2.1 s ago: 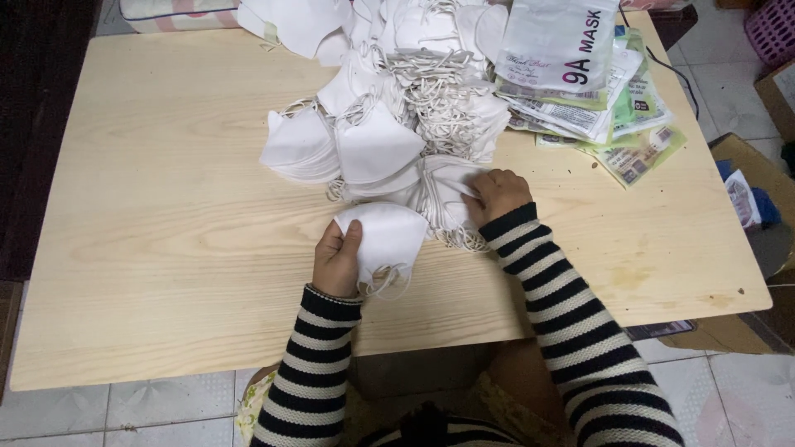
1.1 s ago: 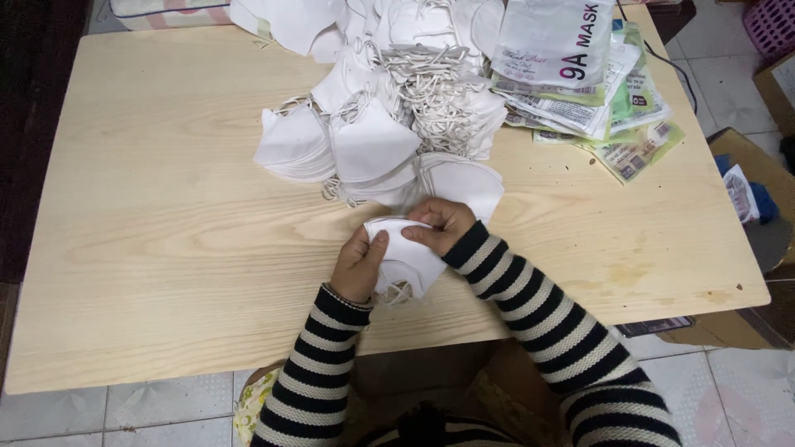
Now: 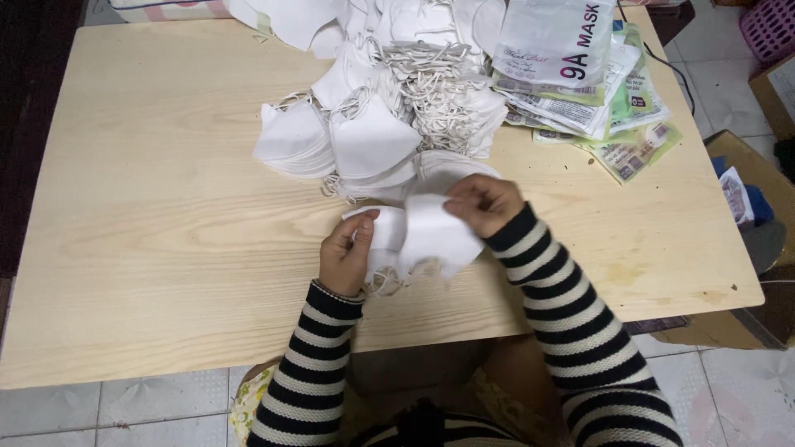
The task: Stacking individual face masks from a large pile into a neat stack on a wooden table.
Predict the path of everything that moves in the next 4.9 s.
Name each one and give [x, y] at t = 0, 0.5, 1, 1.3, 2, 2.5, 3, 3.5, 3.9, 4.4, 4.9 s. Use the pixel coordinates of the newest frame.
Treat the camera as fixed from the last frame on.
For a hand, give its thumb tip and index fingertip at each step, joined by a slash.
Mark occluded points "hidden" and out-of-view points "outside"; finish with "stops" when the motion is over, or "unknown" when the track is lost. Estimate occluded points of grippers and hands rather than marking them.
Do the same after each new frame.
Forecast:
stack of white face masks: [380, 242] [398, 248] [394, 246] [387, 242] [404, 254] [394, 243] [386, 240] [401, 249] [397, 244] [391, 240] [395, 249]
white face mask: [440, 233] [400, 247] hidden hidden hidden hidden hidden hidden hidden hidden hidden
white face mask: hidden hidden [448, 189] [454, 204] [407, 254] hidden hidden hidden hidden hidden hidden
white face mask: hidden hidden hidden hidden hidden [446, 188] [454, 235] [406, 250] hidden hidden hidden
white face mask: hidden hidden hidden hidden hidden hidden hidden hidden [444, 188] [451, 194] [409, 242]
right hand: [446, 205]/[449, 191] [427, 200]/[434, 182] [462, 195]/[466, 172] [463, 197]/[467, 182] [403, 244]/[406, 228] [459, 197]/[467, 170] [452, 220]/[455, 202] [406, 223]/[413, 214] [453, 189]/[461, 161] [468, 180]/[472, 171] [419, 213]/[421, 208]

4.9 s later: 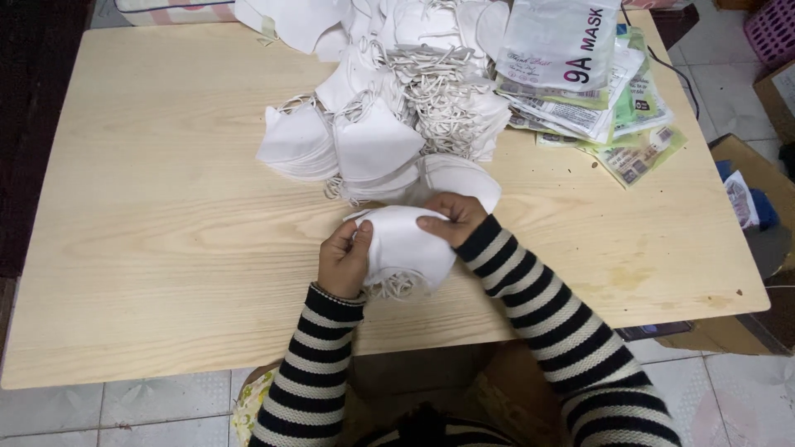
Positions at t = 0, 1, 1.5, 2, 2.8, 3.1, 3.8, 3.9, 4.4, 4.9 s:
stack of white face masks: [397, 251] [398, 244] [386, 242] [400, 249] [393, 244] [391, 243] [394, 245] [400, 249] [389, 229] [374, 221]
white face mask: hidden [449, 192] [446, 217] [407, 251] hidden hidden hidden hidden hidden hidden
white face mask: hidden hidden hidden hidden [445, 192] [448, 198] [412, 249] [406, 252] hidden hidden
left hand: [362, 223]/[371, 220] [367, 223]/[370, 215] [359, 226]/[362, 221] [375, 224]/[377, 216] [360, 222]/[356, 201] [357, 227]/[369, 217] [375, 230]/[372, 218] [385, 230]/[379, 220] [352, 211]/[355, 207] [343, 206]/[339, 200]
right hand: [422, 215]/[424, 210] [463, 199]/[470, 172] [450, 199]/[458, 183] [408, 230]/[413, 221] [462, 199]/[470, 173] [464, 191]/[468, 182] [418, 226]/[424, 214] [411, 231]/[417, 219] [459, 193]/[468, 166] [459, 195]/[467, 182]

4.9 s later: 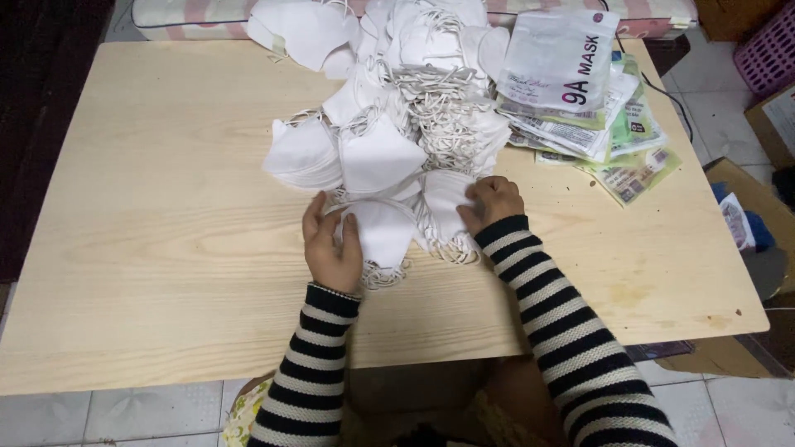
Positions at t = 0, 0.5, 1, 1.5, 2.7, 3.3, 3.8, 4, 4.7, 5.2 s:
stack of white face masks: [379, 232] [363, 210] stops
stack of white face masks: hidden [391, 244] [411, 259] [404, 250] [398, 245] [390, 242] [408, 255] stops
white face mask: [448, 201] [459, 208] [423, 262] hidden hidden hidden hidden hidden hidden hidden
white face mask: hidden hidden hidden hidden [454, 208] [464, 238] [420, 248] [419, 248] [415, 252] hidden
left hand: [349, 216]/[346, 210] [360, 225]/[370, 213] [383, 229]/[399, 231] [373, 226]/[386, 226] [367, 220]/[377, 223] [360, 223]/[372, 217] [371, 225]/[384, 226] [374, 224]/[389, 228] [373, 224]/[385, 218] [376, 228]/[383, 220]
right hand: [462, 210]/[470, 197] [478, 197]/[491, 182] [433, 250]/[436, 227] [457, 208]/[461, 191] [476, 201]/[486, 201] [499, 207]/[497, 196] [442, 221]/[443, 211] [439, 222]/[440, 213] [433, 228]/[435, 219] [448, 206]/[449, 194]

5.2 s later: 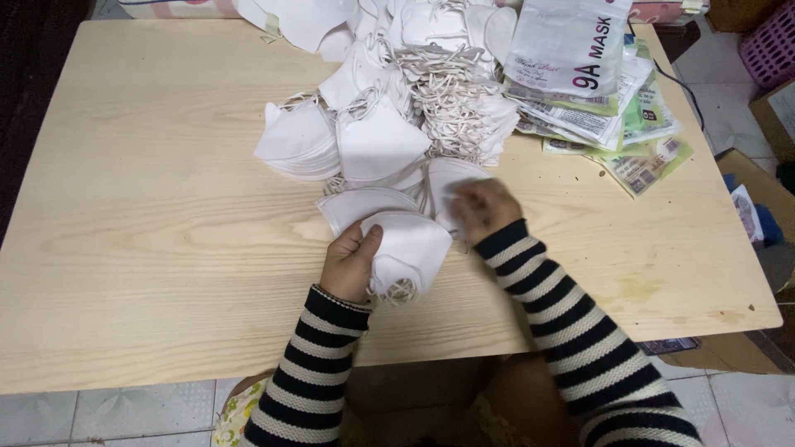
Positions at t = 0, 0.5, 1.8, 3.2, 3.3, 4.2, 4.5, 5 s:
left hand: [375, 224]/[381, 215] [374, 222]/[380, 209] [390, 230]/[399, 216] [372, 221]/[379, 206] stops
right hand: [451, 201]/[452, 188] [468, 204]/[475, 177] [417, 250]/[421, 240] [430, 231]/[432, 227] [427, 234]/[429, 232] [473, 199]/[486, 175] [468, 205]/[476, 181] [467, 208]/[472, 192]

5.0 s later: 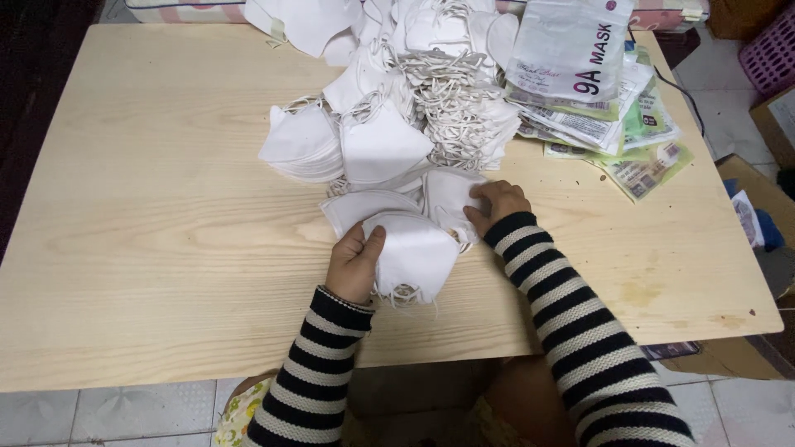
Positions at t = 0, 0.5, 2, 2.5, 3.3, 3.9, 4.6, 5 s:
white face mask: [451, 202] [458, 208] [414, 253] hidden hidden hidden hidden hidden
white face mask: hidden hidden hidden [452, 200] [433, 241] [419, 263] hidden hidden
white face mask: hidden hidden hidden hidden hidden [451, 202] [475, 202] [430, 244]
left hand: [377, 225]/[381, 212] [376, 224]/[379, 211] [382, 228]/[386, 209] [381, 235]/[385, 206] [378, 224]/[388, 223] [390, 237]/[392, 236] [378, 229]/[386, 242] [376, 223]/[393, 230]
right hand: [468, 211]/[473, 196] [479, 203]/[487, 195] [457, 205]/[466, 191] [467, 214]/[484, 185] [445, 219]/[450, 214] [467, 213]/[479, 188] [497, 184]/[503, 179] [445, 225]/[448, 202]

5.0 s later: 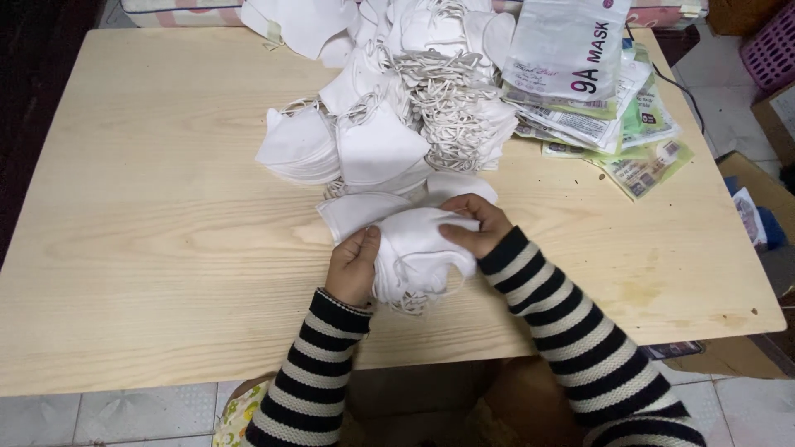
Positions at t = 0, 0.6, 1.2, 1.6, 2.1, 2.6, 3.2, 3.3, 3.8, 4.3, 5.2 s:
stack of white face masks: [358, 210] [358, 210] [358, 210] [358, 210] [358, 210] [358, 210] [358, 210] [358, 210] [358, 210] [416, 193] [470, 173]
stack of white face masks: [407, 264] [415, 258] [414, 260] [410, 263] [397, 245] [376, 239] hidden hidden hidden hidden hidden
white face mask: hidden hidden [453, 209] [460, 231] [399, 243] hidden hidden hidden hidden hidden hidden
white face mask: hidden hidden hidden hidden hidden [453, 241] [499, 181] [513, 186] [446, 229] [329, 169] [374, 227]
left hand: [374, 224]/[391, 230] [378, 225]/[389, 225] [381, 227]/[393, 234] [377, 225]/[392, 229] [357, 218]/[366, 216] [333, 209]/[342, 205] [362, 197]/[368, 182] [369, 192]/[382, 179] [423, 200]/[428, 182] [288, 154]/[283, 147] [337, 206]/[342, 192]
right hand: [444, 225]/[447, 202] [439, 217]/[443, 199] [474, 197]/[478, 193] [480, 192]/[476, 190] [450, 208]/[448, 202] [462, 232]/[473, 202] [507, 173]/[524, 160] [526, 182]/[540, 158] [448, 219]/[457, 199] [422, 201]/[444, 167] [466, 190]/[510, 142]

